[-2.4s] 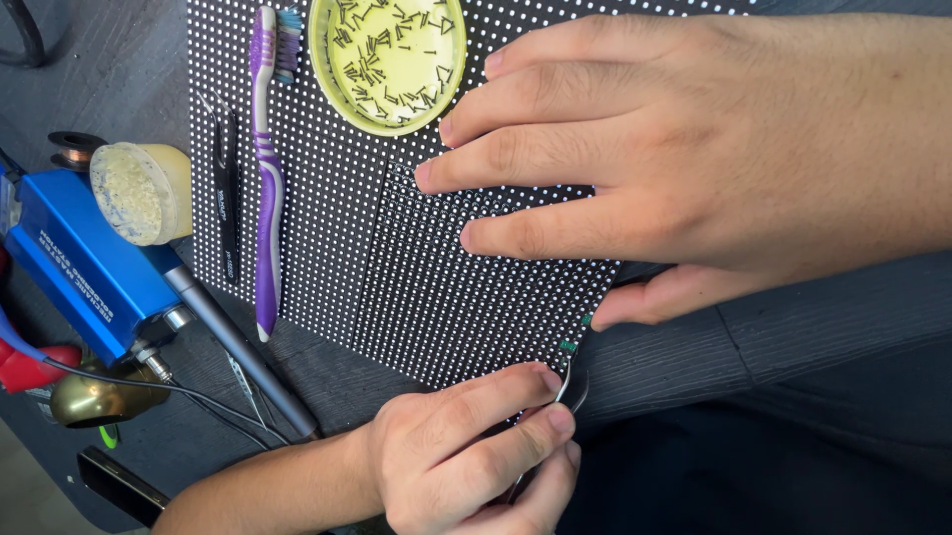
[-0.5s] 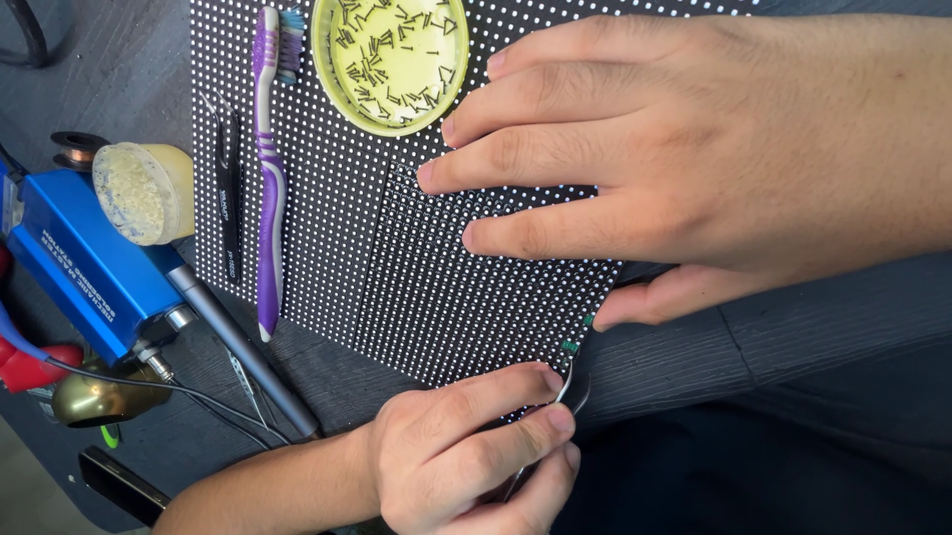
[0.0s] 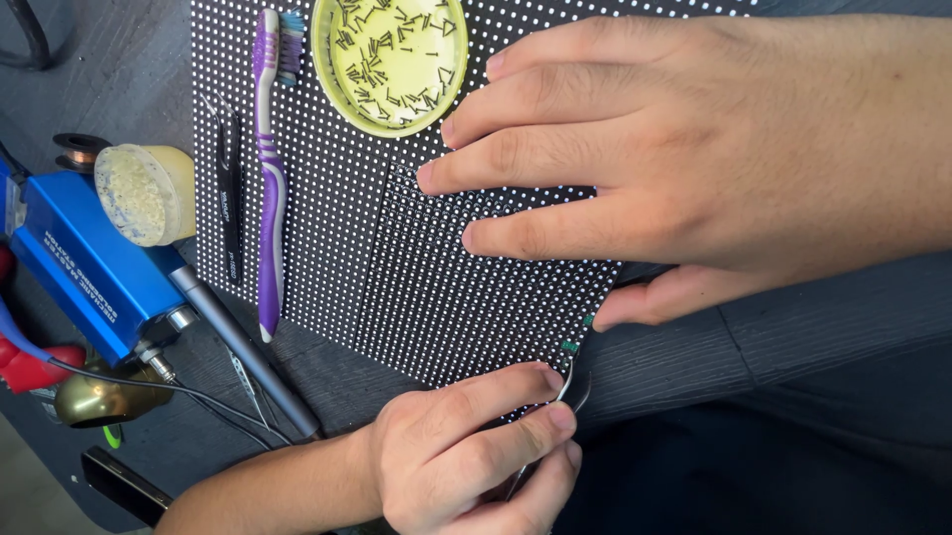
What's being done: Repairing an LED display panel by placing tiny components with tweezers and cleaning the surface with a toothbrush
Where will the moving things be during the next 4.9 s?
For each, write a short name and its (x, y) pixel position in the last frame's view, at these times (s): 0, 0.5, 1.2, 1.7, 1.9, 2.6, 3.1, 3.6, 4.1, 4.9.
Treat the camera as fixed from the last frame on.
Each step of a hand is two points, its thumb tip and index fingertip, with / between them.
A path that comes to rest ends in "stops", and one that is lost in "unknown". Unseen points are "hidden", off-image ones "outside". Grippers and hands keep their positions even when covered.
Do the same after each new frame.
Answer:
right hand: (606, 313)/(497, 219) (605, 310)/(505, 216) (605, 311)/(504, 217) (607, 314)/(507, 220) (611, 317)/(512, 223) (610, 313)/(502, 221) (610, 315)/(509, 221) (612, 314)/(508, 224) (613, 315)/(509, 225) (609, 316)/(516, 226)

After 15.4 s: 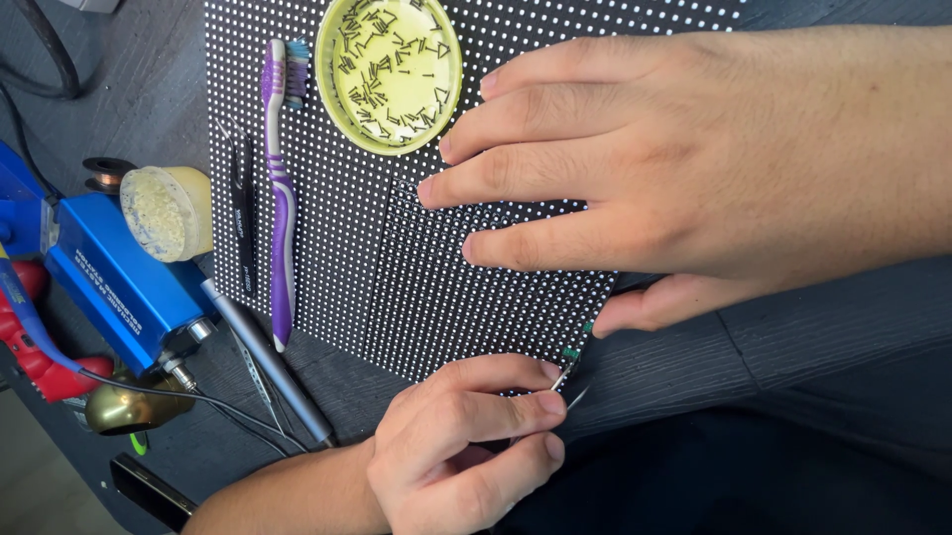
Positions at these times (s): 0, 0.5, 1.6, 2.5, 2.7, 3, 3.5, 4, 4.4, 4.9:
curved silver tweezers: (546, 397) (548, 398) outside (413, 479) (422, 492) (465, 445) (537, 377) (567, 367) stops
left hand: (547, 439)/(552, 446) (551, 432)/(549, 440) (396, 517)/outside (469, 439)/(448, 480) (484, 444)/(495, 471) (513, 448)/(520, 438) (539, 431)/(519, 443) (591, 394)/(548, 428) (600, 399)/(558, 426) (601, 395)/(568, 421)
right hand: (607, 323)/(497, 237) (610, 321)/(503, 236) (444, 491)/(328, 359) (483, 306)/(484, 202) (571, 308)/(568, 244) (656, 271)/(627, 238) (654, 252)/(628, 222) (679, 235)/(647, 221) (688, 235)/(649, 216) (695, 237)/(654, 217)

